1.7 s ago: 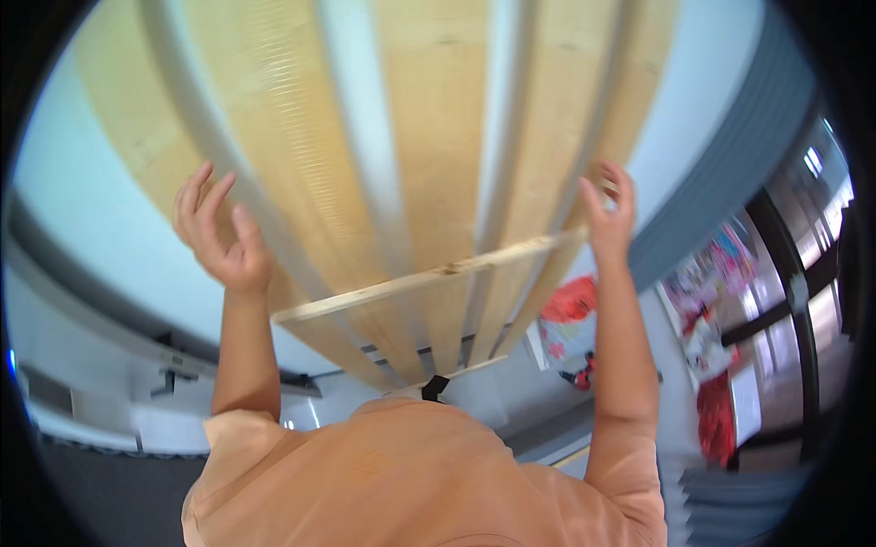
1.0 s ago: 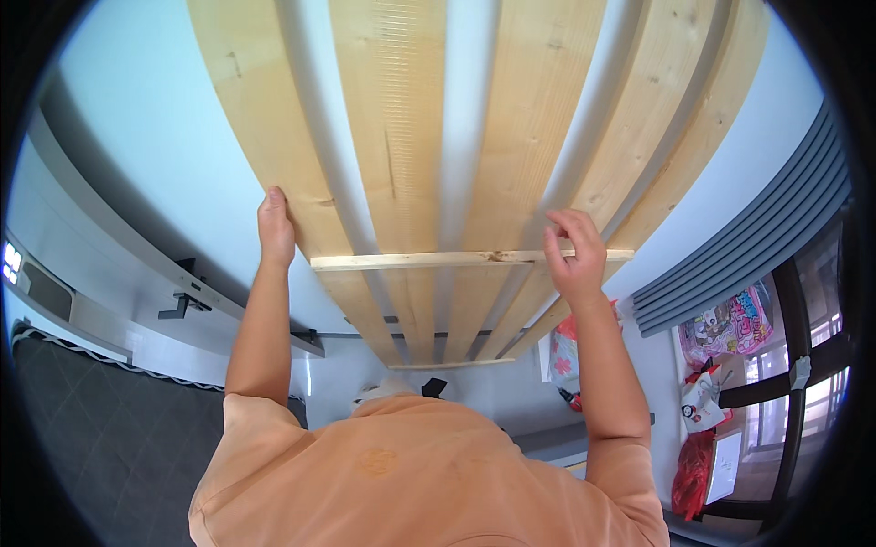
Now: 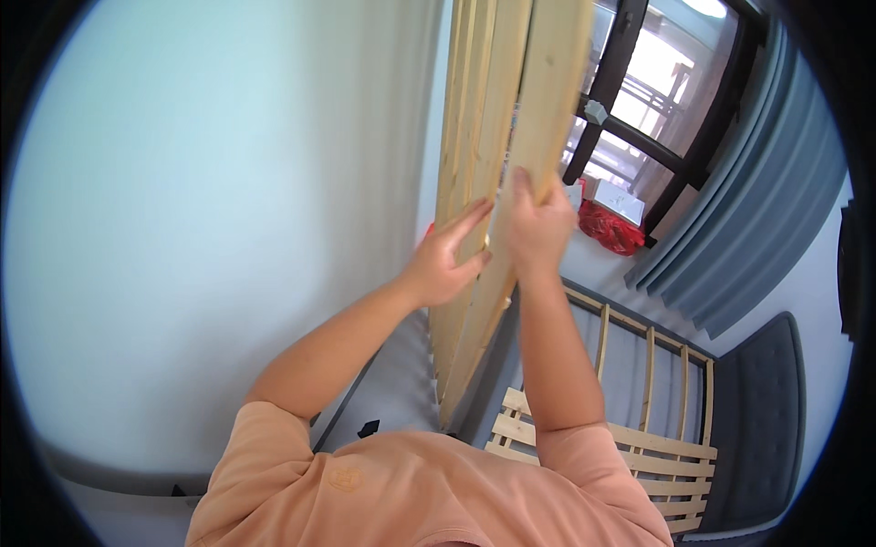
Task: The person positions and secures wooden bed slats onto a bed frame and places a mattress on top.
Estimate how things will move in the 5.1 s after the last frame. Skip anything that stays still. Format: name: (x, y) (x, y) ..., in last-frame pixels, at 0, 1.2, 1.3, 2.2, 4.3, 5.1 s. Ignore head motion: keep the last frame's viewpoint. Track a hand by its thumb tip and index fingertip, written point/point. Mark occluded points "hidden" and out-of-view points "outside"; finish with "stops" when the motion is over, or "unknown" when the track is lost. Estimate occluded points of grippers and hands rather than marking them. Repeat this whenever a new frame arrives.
wooden slat panel: (486, 185) (542, 239) (547, 250) (647, 209) (651, 281) (638, 300)
left hand: (482, 246)/(485, 206) (501, 145)/(509, 158) (502, 149)/(510, 162) (581, 61)/(582, 86) (700, 144)/(699, 154) (651, 202)/(646, 216)
right hand: (523, 171)/(531, 161) (614, 349)/(613, 354) (601, 354)/(598, 359) (718, 337)/(712, 336) (729, 361)/(725, 387) (665, 333)/(663, 356)

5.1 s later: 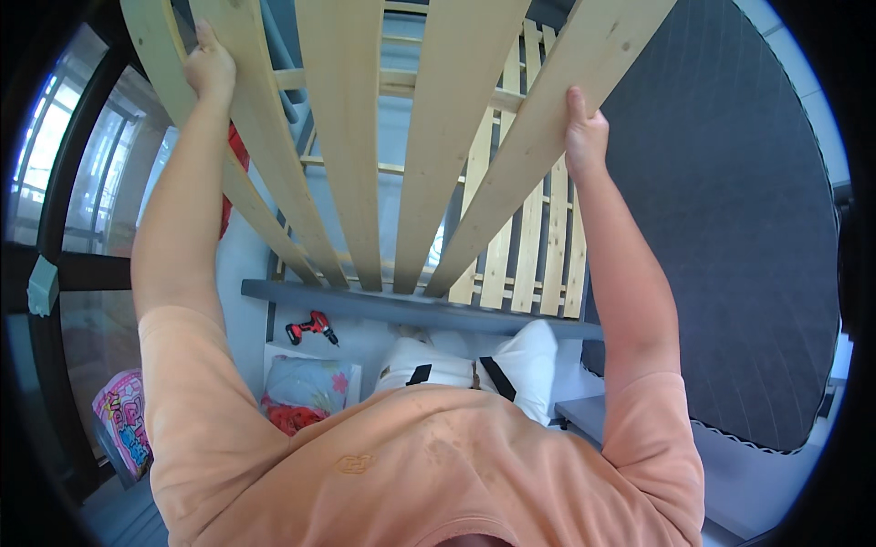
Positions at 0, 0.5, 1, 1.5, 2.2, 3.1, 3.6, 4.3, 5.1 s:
wooden slat panel: (383, 89) (375, 62) (372, 35) (402, 12) (402, 24) (391, 51) (392, 64) (416, 70) (415, 89)
left hand: (204, 22)/(218, 44) (170, 13)/(194, 32) outside/(193, 17) outside outside (357, 136)/(358, 150) (353, 131)/(357, 151) (363, 112)/(358, 134) (370, 121)/(362, 141)
right hand: (576, 88)/(565, 93) (592, 56)/(575, 65) (583, 29)/(569, 39) (541, 12)/(536, 23) (521, 23)/(520, 34) (486, 31)/(490, 43) (472, 121)/(472, 130) (465, 106)/(467, 116) (463, 115)/(465, 128)

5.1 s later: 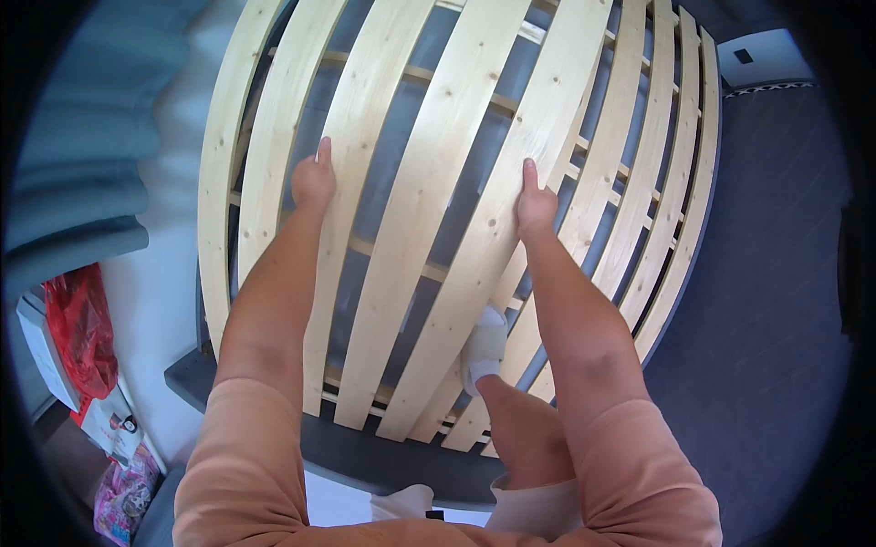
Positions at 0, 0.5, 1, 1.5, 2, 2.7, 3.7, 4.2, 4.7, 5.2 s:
wooden slat panel: (438, 75) (446, 52) (446, 47) (405, 41) (400, 80) (389, 97) (385, 151) (378, 157) (431, 70) (431, 70)
left hand: (328, 140)/(319, 168) (332, 159)/(320, 176) (342, 184)/(322, 183) (373, 243)/(349, 218) (354, 279)/(333, 259) (360, 282)/(346, 264) (360, 313)/(340, 301) (379, 331)/(352, 315) (321, 351)/(300, 336) (255, 442)/(233, 419)
right hand: (527, 162)/(525, 180) (521, 174)/(524, 191) (525, 172)/(524, 189) (517, 167)/(525, 186) (517, 155)/(522, 176) (497, 167)/(506, 194) (486, 199)/(509, 203) (482, 203)/(505, 195) (462, 246)/(487, 209) (363, 412)/(394, 367)

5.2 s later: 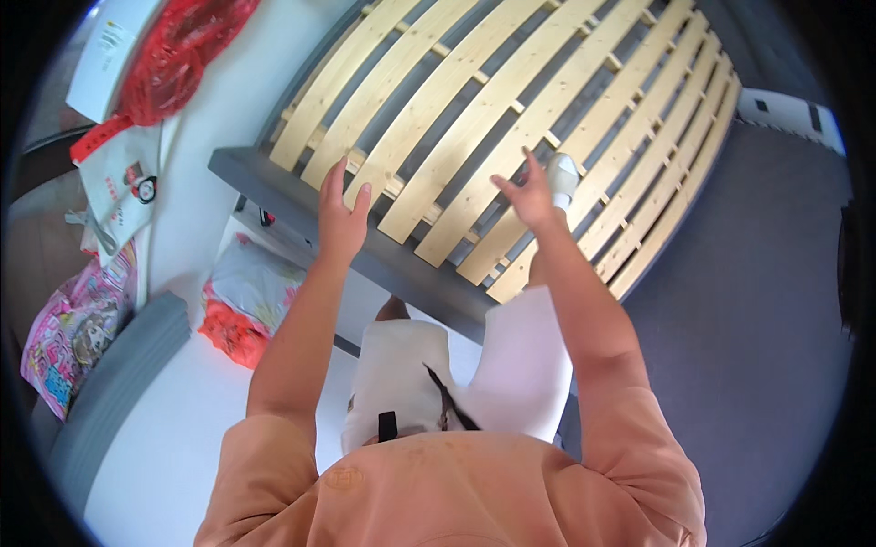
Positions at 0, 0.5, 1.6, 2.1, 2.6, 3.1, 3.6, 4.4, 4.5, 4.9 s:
gray mattress with black-and-white trim: (739, 301) (739, 301) (739, 301) (739, 301) (739, 301) (686, 513) (702, 492) (739, 474) (752, 452) (745, 458)
left hand: (366, 187)/(344, 159) (373, 250)/(349, 164) (629, 444)/(658, 421) (645, 429)/(665, 405) (641, 525)/(659, 525) (663, 539)/(696, 535) (721, 507)/(748, 506) (702, 529)/(721, 527) (702, 535)/(716, 527) outside/(694, 545)
right hand: (492, 180)/(524, 150) (545, 300)/(625, 254) (609, 470)/(598, 467) (603, 469)/(611, 464) (621, 535)/(622, 540) (608, 539)/(617, 531) (653, 527)/(657, 534) (715, 527)/(729, 518) (740, 503)/(754, 480) (706, 545)/(732, 542)

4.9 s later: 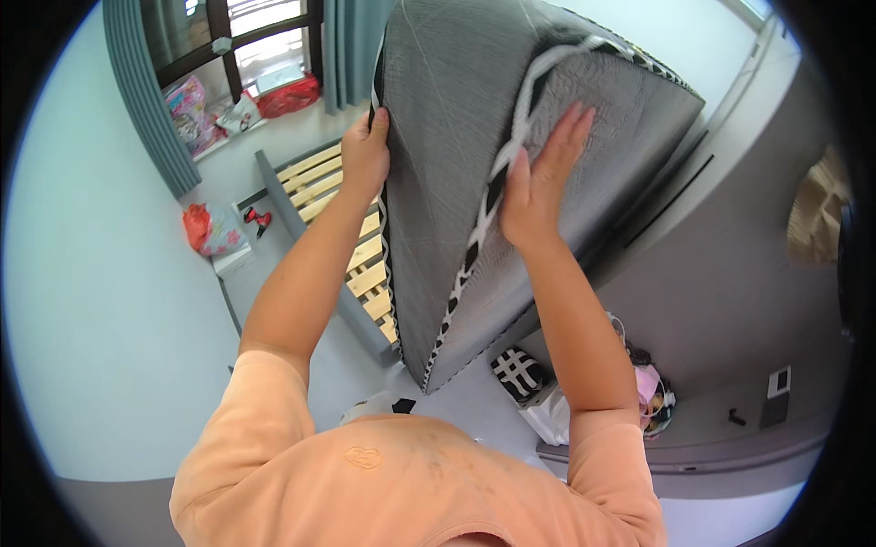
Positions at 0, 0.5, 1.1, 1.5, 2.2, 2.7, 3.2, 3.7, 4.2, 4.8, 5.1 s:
gray mattress with black-and-white trim: (527, 185) (496, 184) (506, 168) (513, 179) (501, 156) (461, 183) (477, 253) (477, 253) (455, 293) (438, 230) (451, 214)
left hand: (383, 109)/(395, 117) (322, 150)/(318, 145) (375, 178)/(341, 208) (400, 205)/(378, 231) (336, 187)/(323, 216) (395, 296)/(363, 274) (421, 354)/(398, 338) (404, 383)/(384, 380) (391, 349)/(373, 341) (391, 329)/(371, 312) (424, 293)/(407, 273)
right hand: (502, 151)/(578, 108) (392, 152)/(403, 92) (423, 179)/(426, 132) (455, 112)/(497, 66) (399, 115)/(423, 57) (436, 296)/(438, 259) (485, 351)/(495, 321) (509, 379)/(515, 377) (509, 351)/(502, 352) (486, 327)/(509, 319) (515, 284)/(535, 274)

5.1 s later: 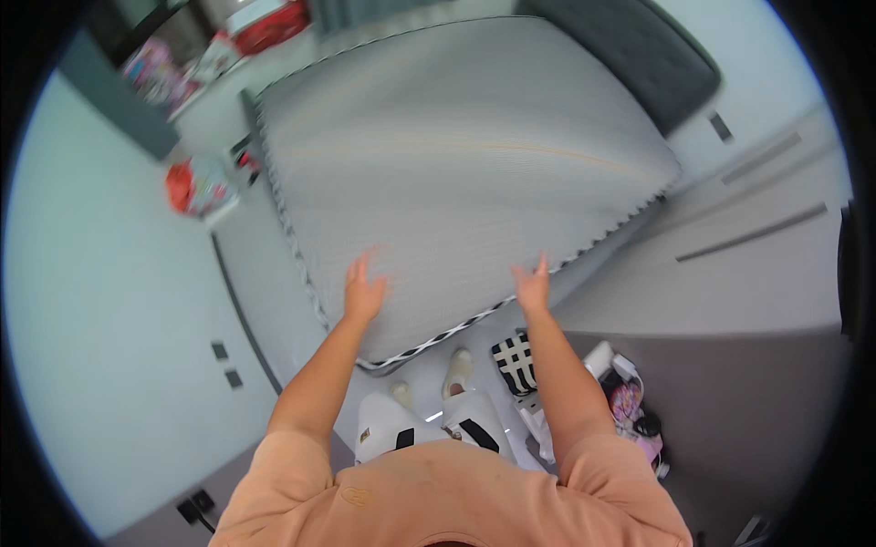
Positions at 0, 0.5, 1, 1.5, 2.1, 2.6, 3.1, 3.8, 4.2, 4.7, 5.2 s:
gray mattress with black-and-white trim: (458, 157) (458, 157) (458, 157) (458, 157) (458, 157) (458, 157) (458, 157) (458, 157) (458, 157) (458, 157) (354, 94)
left hand: (384, 278)/(365, 252) (480, 194)/(468, 161) (450, 142)/(437, 117) (519, 130)/(507, 110) (559, 167)/(559, 145) (405, 155)/(388, 133) (257, 268)/(236, 252) (156, 264)/(148, 251) (183, 167)/(182, 152) (220, 106)/(222, 101) (280, 104)/(275, 103)
right hand: (510, 268)/(541, 253) (590, 223)/(616, 218) (600, 196)/(617, 195) (607, 173)/(617, 169) (608, 209)/(622, 211) (522, 163)/(536, 145) (354, 205)/(363, 175) (220, 196)/(233, 171) (251, 138)/(265, 121) (292, 109)/(304, 108) (295, 101)/(304, 96)

